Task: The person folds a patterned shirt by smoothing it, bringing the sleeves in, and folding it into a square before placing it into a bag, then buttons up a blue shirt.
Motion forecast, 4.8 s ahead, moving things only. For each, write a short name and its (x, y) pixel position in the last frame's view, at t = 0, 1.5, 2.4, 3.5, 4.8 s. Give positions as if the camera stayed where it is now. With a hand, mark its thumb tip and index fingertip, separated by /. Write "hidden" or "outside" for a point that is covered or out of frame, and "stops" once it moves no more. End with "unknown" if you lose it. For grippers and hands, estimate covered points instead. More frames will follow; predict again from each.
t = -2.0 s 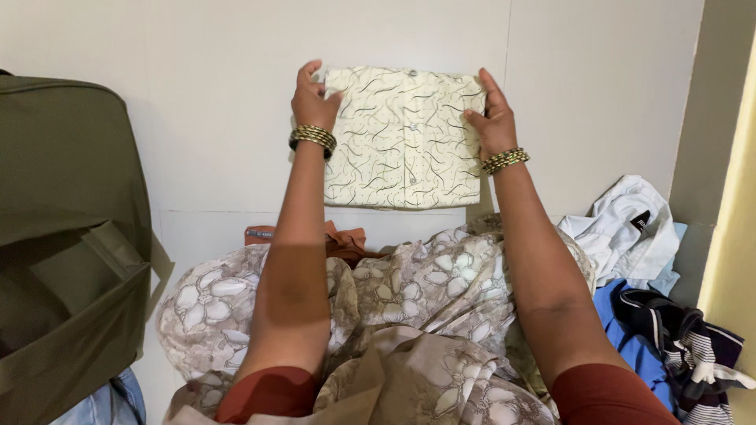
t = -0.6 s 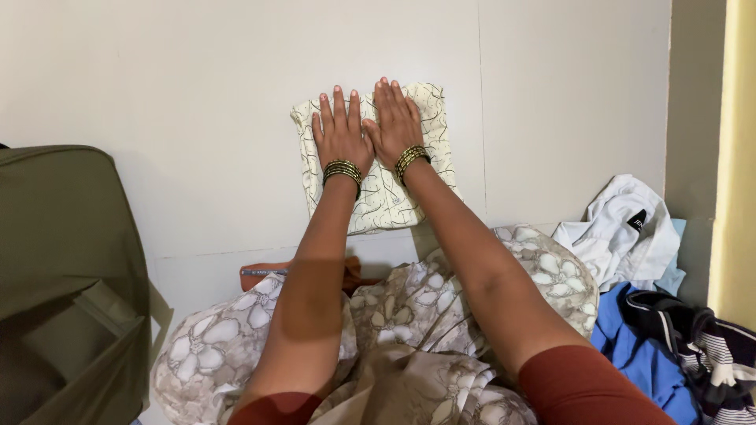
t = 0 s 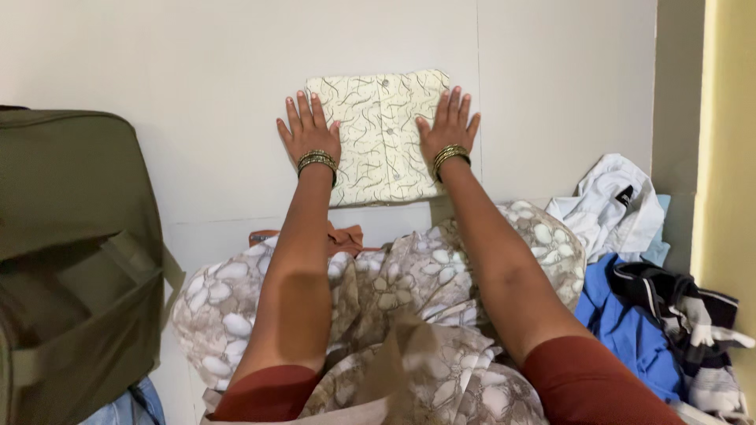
cream patterned shirt: (380, 139) (380, 139) (374, 143) (377, 139) (377, 122)
left hand: (336, 118)/(312, 92) (345, 183)/(316, 159) (338, 192)/(340, 185) (349, 168)/(346, 159) (374, 72)/(350, 45)
right hand: (419, 117)/(447, 91) (429, 175)/(452, 147) (425, 182)/(423, 177) (432, 156)/(426, 145) (378, 65)/(389, 44)

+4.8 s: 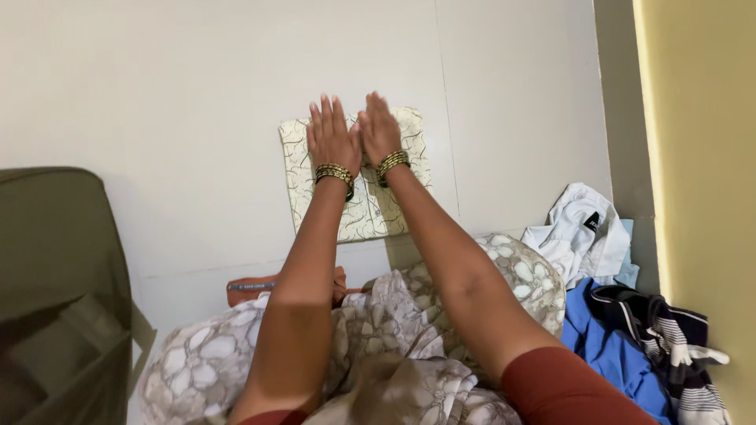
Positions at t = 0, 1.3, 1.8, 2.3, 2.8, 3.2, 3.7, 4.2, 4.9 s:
cream patterned shirt: (357, 175) (357, 175) (357, 175) (357, 175) (368, 181) (377, 206) (376, 223) (366, 188) (357, 196)
left hand: (355, 124)/(332, 99) (365, 171)/(343, 146) (368, 191)/(347, 162) (336, 222)/(316, 196) (340, 264)/(328, 233) (355, 269)/(324, 226) (308, 210)/(280, 181) (327, 190)/(319, 181) (325, 153)/(307, 145)
right hand: (360, 116)/(370, 95) (378, 166)/(394, 138) (383, 185)/(390, 158) (374, 212)/(382, 183) (376, 228)/(376, 225) (384, 217)/(378, 207) (402, 142)/(391, 122) (435, 176)/(430, 170) (371, 158)/(378, 152)

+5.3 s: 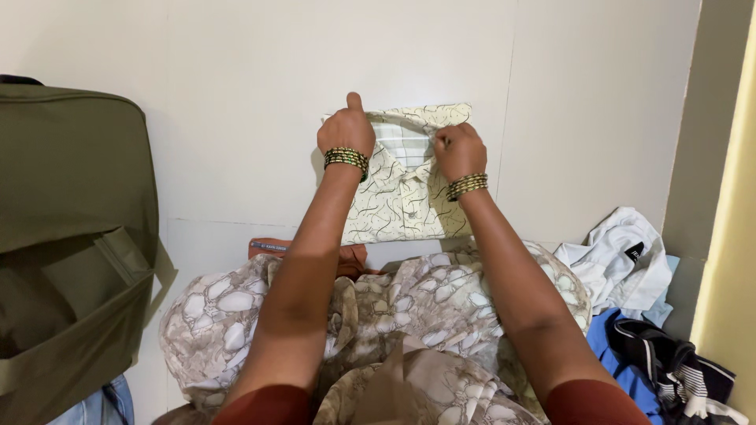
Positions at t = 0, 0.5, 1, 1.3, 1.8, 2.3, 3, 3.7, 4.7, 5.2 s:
cream patterned shirt: (399, 175) (395, 151) stops
left hand: (355, 120)/(353, 110) (349, 109)/(348, 104) (386, 176)/(380, 159) (361, 168)/(339, 140) (371, 148)/(353, 119) (387, 126)/(360, 96) (369, 151)/(344, 128) (369, 161)/(344, 140) (371, 155)/(368, 127) (374, 114)/(363, 86)
right hand: (437, 140)/(440, 139) (463, 124)/(458, 112) (395, 186)/(393, 163) (413, 170)/(432, 141) (430, 155)/(448, 129) (405, 122)/(421, 98) (453, 160)/(452, 146) (463, 172)/(482, 154) (430, 146)/(430, 137) (457, 121)/(466, 105)

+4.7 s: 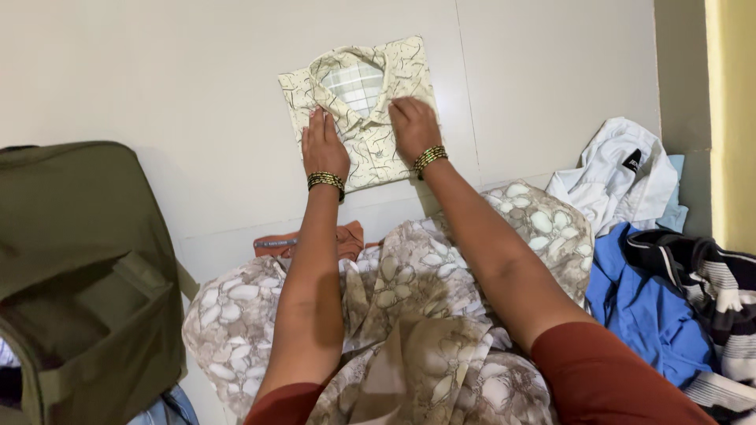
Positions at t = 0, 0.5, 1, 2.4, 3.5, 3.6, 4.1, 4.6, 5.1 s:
cream patterned shirt: (360, 116) (360, 116) (360, 116) (360, 116) (360, 116) (360, 116) (377, 150) (387, 141) (364, 149)
left hand: (336, 138)/(326, 112) (324, 98)/(305, 72) (342, 88)/(308, 63) (370, 168)/(347, 143) (365, 213)/(356, 198) (359, 208)/(348, 190) (360, 190)/(352, 172) (363, 190)/(346, 154) (329, 150)/(332, 129)
right hand: (392, 114)/(390, 105) (411, 82)/(419, 62) (380, 67)/(395, 38) (381, 162)/(385, 134) (413, 207)/(405, 181) (419, 204)/(408, 175) (366, 126)/(370, 117) (346, 104)/(350, 100) (405, 112)/(392, 100)

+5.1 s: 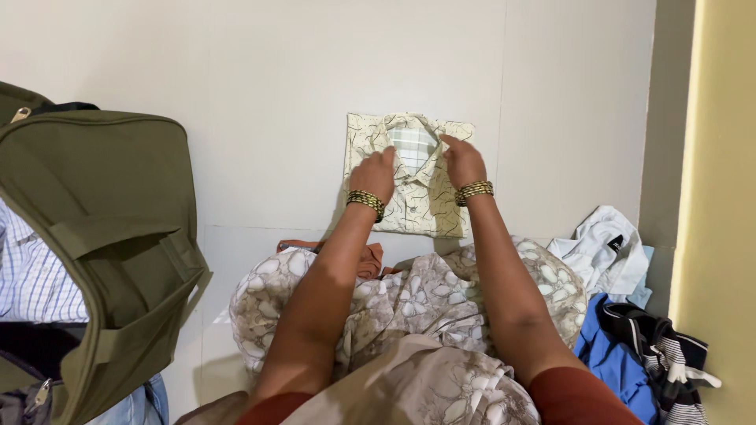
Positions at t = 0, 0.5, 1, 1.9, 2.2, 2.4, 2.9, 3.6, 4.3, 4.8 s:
left hand: (384, 167)/(389, 151) (377, 168)/(373, 160) (381, 154)/(378, 126) (406, 175)/(387, 147) (383, 176)/(365, 149) (367, 176)/(340, 156) (408, 201)/(406, 175) (394, 180)/(395, 169) (387, 162)/(377, 135) (394, 152)/(376, 125)
right hand: (452, 152)/(443, 139) (483, 148)/(483, 136) (447, 156)/(441, 129) (411, 176)/(427, 150) (437, 179)/(451, 150) (459, 184)/(479, 163) (411, 200)/(414, 175) (421, 185)/(416, 170) (440, 162)/(442, 141) (444, 146)/(457, 124)

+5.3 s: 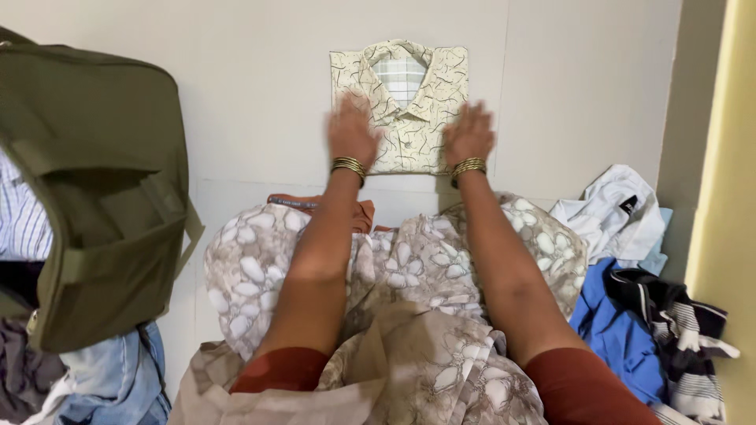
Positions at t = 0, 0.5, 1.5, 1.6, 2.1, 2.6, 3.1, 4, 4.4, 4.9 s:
cream patterned shirt: (399, 110) (395, 130) (411, 42) (418, 58) (415, 107) (415, 106) (421, 92) stops
left hand: (381, 132)/(365, 99) (387, 168)/(388, 167) (323, 122)/(306, 108) (333, 125)/(317, 109) (392, 152)/(393, 135) (392, 149)/(390, 153) (410, 124)/(414, 99) (414, 98)/(410, 68) (408, 77)/(387, 53) (412, 72)/(411, 44)
right hand: (449, 124)/(468, 101) (410, 196)/(413, 162) (459, 67)/(469, 50) (438, 112)/(446, 103) (440, 153)/(446, 144) (464, 155)/(469, 157) (414, 123)/(414, 102) (417, 98)/(423, 76) (454, 80)/(474, 67) (415, 68)/(427, 47)

